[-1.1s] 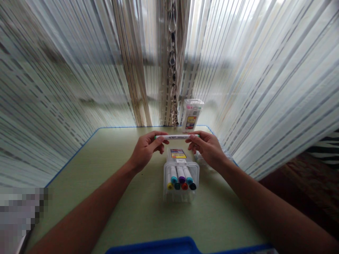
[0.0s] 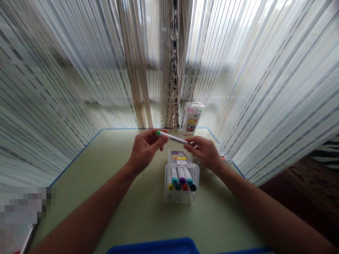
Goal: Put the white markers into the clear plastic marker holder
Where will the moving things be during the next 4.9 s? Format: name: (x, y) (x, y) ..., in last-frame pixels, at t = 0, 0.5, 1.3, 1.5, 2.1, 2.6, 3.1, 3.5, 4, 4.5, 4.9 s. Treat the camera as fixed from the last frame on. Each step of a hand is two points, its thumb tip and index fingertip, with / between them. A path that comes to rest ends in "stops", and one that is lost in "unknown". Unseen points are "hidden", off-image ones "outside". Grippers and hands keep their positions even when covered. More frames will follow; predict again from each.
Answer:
white marker with green ends: (174, 138) (180, 141) (188, 146) (191, 148) (194, 150) (195, 152) (184, 134) (181, 145) (181, 154) (179, 157) (185, 145)
left hand: (170, 139)/(168, 134) (181, 147)/(179, 138) (189, 162)/(192, 150) (191, 165)/(196, 153) (195, 169)/(197, 155) (197, 172)/(201, 166) (166, 137)/(164, 130) (168, 144)/(171, 140) (169, 144)/(174, 138) (167, 144)/(172, 139) (166, 142)/(167, 135)
right hand: (184, 146)/(183, 143) (184, 147)/(182, 143) (189, 143)/(186, 139) (190, 142)/(186, 140) (194, 141)/(190, 136) (195, 140)/(191, 135) (193, 139)/(196, 135) (190, 158)/(188, 146) (185, 170)/(187, 154) (185, 172)/(186, 161) (196, 155)/(198, 149)

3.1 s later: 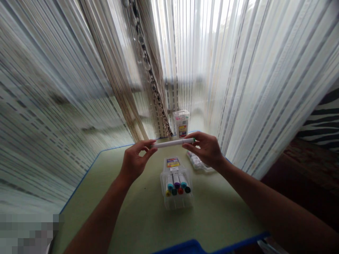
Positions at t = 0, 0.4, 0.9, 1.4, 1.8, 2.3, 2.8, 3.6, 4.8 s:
white marker with green ends: (174, 143) (172, 153) (171, 161) (171, 165) (175, 153) (174, 146) (172, 143) (169, 144) (169, 143)
left hand: (158, 149)/(156, 142) (161, 154)/(164, 150) (162, 155)/(165, 149) (161, 154)/(164, 149) (159, 153)/(159, 147) (162, 152)/(162, 146) (156, 149)/(155, 143) (154, 149)/(149, 143) (155, 151)/(151, 143)
right hand: (182, 146)/(184, 142) (178, 164)/(175, 154) (175, 176)/(173, 161) (175, 177)/(174, 168) (184, 160)/(184, 155) (185, 145)/(185, 142) (184, 144)/(186, 139) (183, 149)/(183, 142) (185, 143)/(184, 139)

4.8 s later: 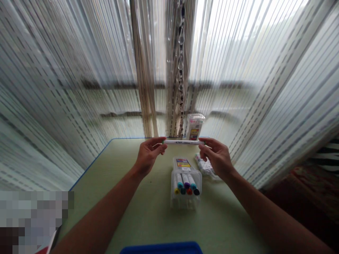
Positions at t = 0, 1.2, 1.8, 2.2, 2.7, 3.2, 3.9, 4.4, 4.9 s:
white marker with green ends: (183, 143) (185, 146) (195, 141) (191, 163) (183, 180) (201, 193) (218, 197) (248, 209) (232, 212)
left hand: (169, 147)/(166, 139) (170, 146)/(167, 145) (161, 145)/(167, 151) (163, 146)/(166, 153) (163, 146)/(166, 152) (162, 147)/(166, 152) (163, 146)/(166, 151) (164, 147)/(167, 152) (173, 153)/(173, 151)
right hand: (199, 145)/(198, 141) (198, 148)/(197, 144) (207, 142)/(207, 141) (209, 165)/(208, 156) (212, 189)/(200, 190) (242, 253)/(225, 219) (267, 237)/(245, 224) (288, 239)/(290, 224) (255, 236)/(260, 228)

